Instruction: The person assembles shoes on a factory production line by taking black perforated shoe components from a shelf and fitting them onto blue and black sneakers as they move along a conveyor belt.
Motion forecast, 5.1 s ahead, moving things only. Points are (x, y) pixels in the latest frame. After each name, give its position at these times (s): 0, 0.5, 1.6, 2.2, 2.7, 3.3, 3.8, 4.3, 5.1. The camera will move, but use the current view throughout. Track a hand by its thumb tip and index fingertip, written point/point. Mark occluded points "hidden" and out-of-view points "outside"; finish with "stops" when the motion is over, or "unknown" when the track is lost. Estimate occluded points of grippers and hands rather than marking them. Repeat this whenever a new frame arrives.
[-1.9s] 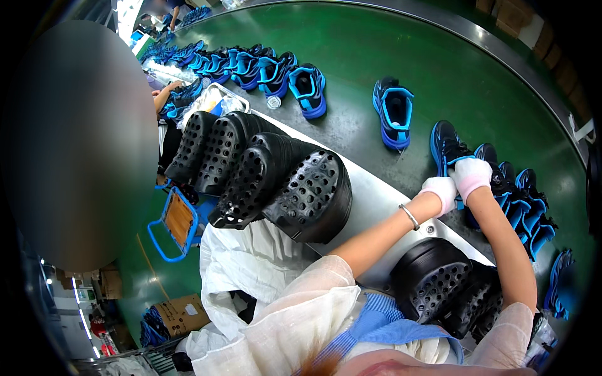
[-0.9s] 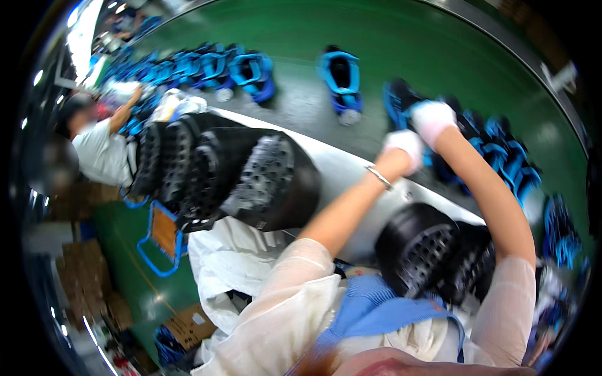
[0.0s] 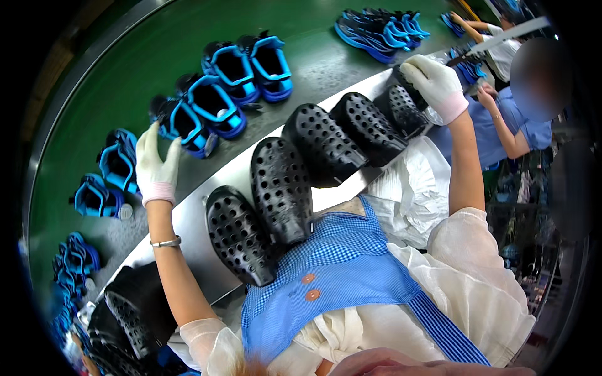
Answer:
black and blue sneaker: (183, 125) (189, 127) (196, 126) (190, 132) (182, 132) (101, 220) (101, 220) (147, 161) (138, 166)
black perforated shoe insert: hidden hidden hidden (405, 113) (412, 94) (159, 159) (164, 156) (183, 143) hidden
left hand: (176, 139)/(157, 121) (172, 107)/(160, 102) (175, 116)/(166, 114) (169, 129)/(157, 124) (169, 135)/(155, 130) (111, 142)/(138, 120) (129, 150)/(136, 140) (150, 134)/(140, 129) (185, 164)/(173, 158)
right hand: (405, 68)/(407, 68) (235, 127)/(220, 114) (286, 85)/(276, 71) (421, 133)/(422, 117) (435, 121)/(438, 104) (212, 148)/(177, 121) (177, 157)/(176, 134) (187, 134)/(207, 108) (164, 147)/(167, 136)

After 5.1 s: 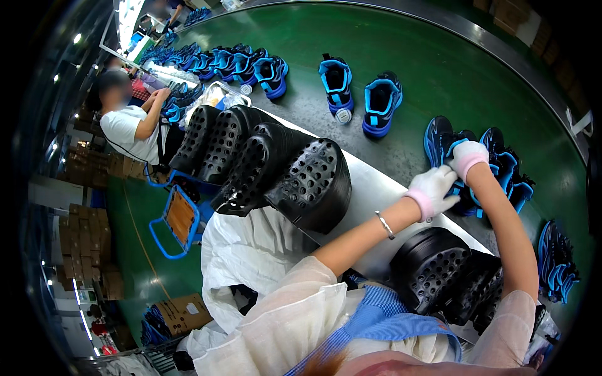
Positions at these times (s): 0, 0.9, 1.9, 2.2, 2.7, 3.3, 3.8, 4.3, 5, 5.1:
black and blue sneaker: (443, 150) (441, 150) (428, 123) (396, 115) stops
black and blue sneaker: (468, 141) (468, 141) (468, 141) (453, 168) (458, 168) (460, 163) (449, 162) (449, 162) (441, 158) (442, 157)
black perforated shoe insert: hidden hidden hidden (538, 326) (535, 319) (537, 324) (522, 221) (474, 171) (468, 185) (467, 178)
left hand: (455, 195)/(453, 178) (451, 198)/(441, 188) (432, 154)/(434, 133) (446, 190)/(447, 176) (452, 187)/(457, 177) (456, 201)/(461, 179) (505, 210)/(505, 195) (483, 166)/(480, 162) (444, 136)/(439, 123) (445, 130)/(441, 125)
right hand: (452, 162)/(458, 160) (453, 163)/(455, 164) (554, 310)/(555, 305) (541, 336)/(543, 334) (524, 334)/(535, 328) (531, 338)/(541, 333) (528, 273)/(543, 251) (489, 202)/(496, 188) (483, 199)/(496, 201) (479, 186)/(494, 188)

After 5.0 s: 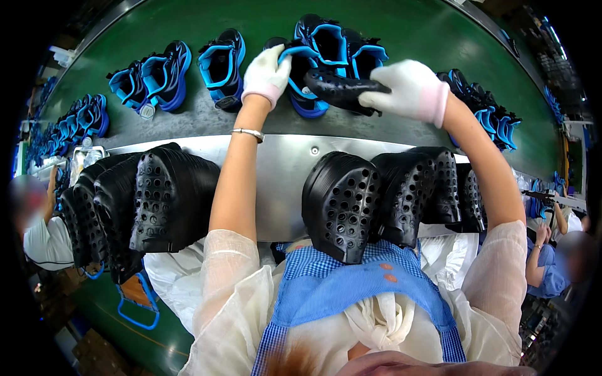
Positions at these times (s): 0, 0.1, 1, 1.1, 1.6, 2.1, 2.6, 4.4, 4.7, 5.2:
black and blue sneaker: (300, 80) (302, 79) (284, 70) (283, 66) (280, 68) (279, 68) (236, 60) stops
black and blue sneaker: (322, 42) (322, 42) (322, 42) (322, 42) (322, 42) (322, 42) (311, 41) (335, 81) (347, 88) (342, 65)
black and blue sneaker: (365, 59) (365, 59) (365, 59) (365, 59) (365, 59) (365, 59) (348, 67) (394, 79) stops
black perforated shoe insert: hidden hidden hidden hidden hidden hidden hidden (505, 204) (514, 165) (353, 91)
left hand: (294, 57)/(285, 47) (292, 50)/(288, 48) (303, 94)/(293, 86) (316, 101)/(304, 91) (320, 103)/(307, 104) (318, 101)/(304, 101) (317, 71)/(309, 53) (348, 110)/(333, 104) (363, 81)/(356, 60) (336, 48)/(345, 46)
right hand: (367, 98)/(388, 92) (356, 87)/(378, 81) (303, 79)/(300, 76) (305, 77)/(302, 74) (279, 67)/(299, 67) (286, 77)/(294, 74) (358, 106)/(353, 87) (496, 228)/(505, 221) (510, 200)/(523, 184) (381, 119)/(387, 100)

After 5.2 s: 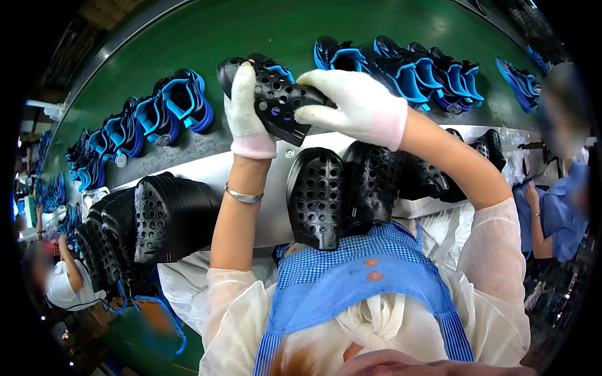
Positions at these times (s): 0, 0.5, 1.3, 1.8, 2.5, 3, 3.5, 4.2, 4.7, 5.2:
black and blue sneaker: (271, 72) (271, 72) (260, 82) (257, 84) (270, 88) (175, 110) stops
black and blue sneaker: (340, 58) (340, 58) (340, 58) (340, 58) (340, 58) (340, 58) (316, 70) (219, 118) (219, 118) (239, 83)
black perforated shoe insert: (273, 99) (290, 99) hidden hidden hidden hidden hidden hidden hidden hidden
black perforated shoe insert: hidden hidden hidden hidden (509, 151) (498, 152) (499, 150) (304, 92) (241, 112) (254, 96)
left hand: (243, 67)/(259, 59) (266, 93)/(275, 98) (304, 111)/(294, 112) (302, 115)/(288, 111) (281, 109)/(269, 115) (278, 95)/(271, 74) (332, 104)/(322, 96) (333, 76)/(351, 75) (288, 86)/(296, 75) (283, 115)/(276, 97)
right hand: (301, 115)/(313, 94) (309, 97)/(323, 88) (279, 93)/(274, 90) (274, 94)/(271, 89) (378, 82)/(381, 80) (498, 162)/(506, 155) (497, 161)/(503, 150) (394, 90)/(387, 57) (322, 85)/(322, 71) (309, 85)/(327, 80)

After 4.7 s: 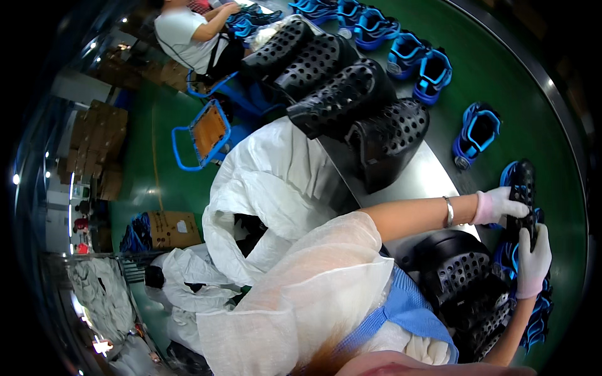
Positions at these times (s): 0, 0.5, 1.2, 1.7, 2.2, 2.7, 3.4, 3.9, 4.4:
black and blue sneaker: (510, 179) (508, 167) (500, 169) (498, 164) (491, 157) (493, 160) (466, 129) stops
black and blue sneaker: (499, 235) (499, 235) (499, 235) (499, 235) (499, 235) (499, 235) (499, 235) (485, 182) (493, 174)
left hand: (524, 211)/(527, 209) (488, 204)/(496, 191) (489, 202)/(490, 196) (485, 204)/(484, 195) (485, 203)/(484, 195) (483, 204)/(480, 193) (493, 190)/(502, 181) (486, 219)/(487, 213) (475, 205)/(468, 193)
right hand: (527, 231)/(532, 224) (527, 223)/(528, 231) (520, 190)/(523, 209) (494, 192)/(496, 184) (496, 172)/(495, 170) (494, 171)/(496, 175) (492, 374)/(496, 374) (466, 373)/(479, 374) outside

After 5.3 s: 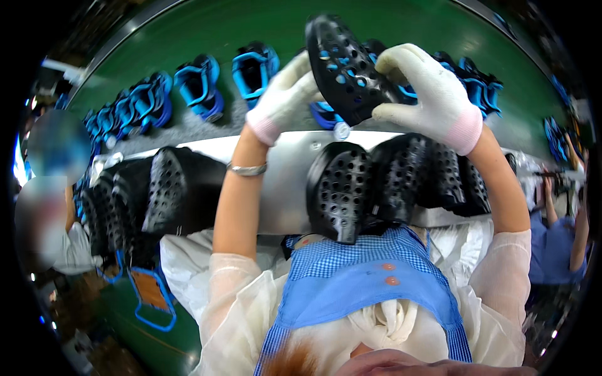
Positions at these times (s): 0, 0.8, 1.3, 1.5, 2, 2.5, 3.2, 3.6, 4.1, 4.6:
black and blue sneaker: (325, 105) (325, 105) (325, 105) (325, 105) (325, 105) (325, 105) (325, 105) (265, 88) (263, 90) (259, 88)
black perforated shoe insert: (348, 70) (329, 136) (322, 137) (309, 137) (310, 65) (278, 92) (304, 91) (299, 72) (283, 85) hidden
left hand: (330, 74)/(335, 59) (289, 49)/(318, 48) (278, 42)/(311, 30) (249, 47)/(276, 26) (269, 109)/(289, 52) (265, 73)/(276, 57) (273, 75)/(276, 77) (312, 103)/(302, 95) (312, 114)/(303, 105) (309, 115)/(299, 115)
right hand: (387, 103)/(388, 70) (316, 71)/(305, 67) (310, 65)/(304, 62) (301, 73)/(295, 73) (337, 29)/(327, 35) (310, 79)/(310, 85) (303, 103)/(316, 95) (312, 69)/(332, 67) (292, 80)/(306, 77) (282, 96)/(284, 92)

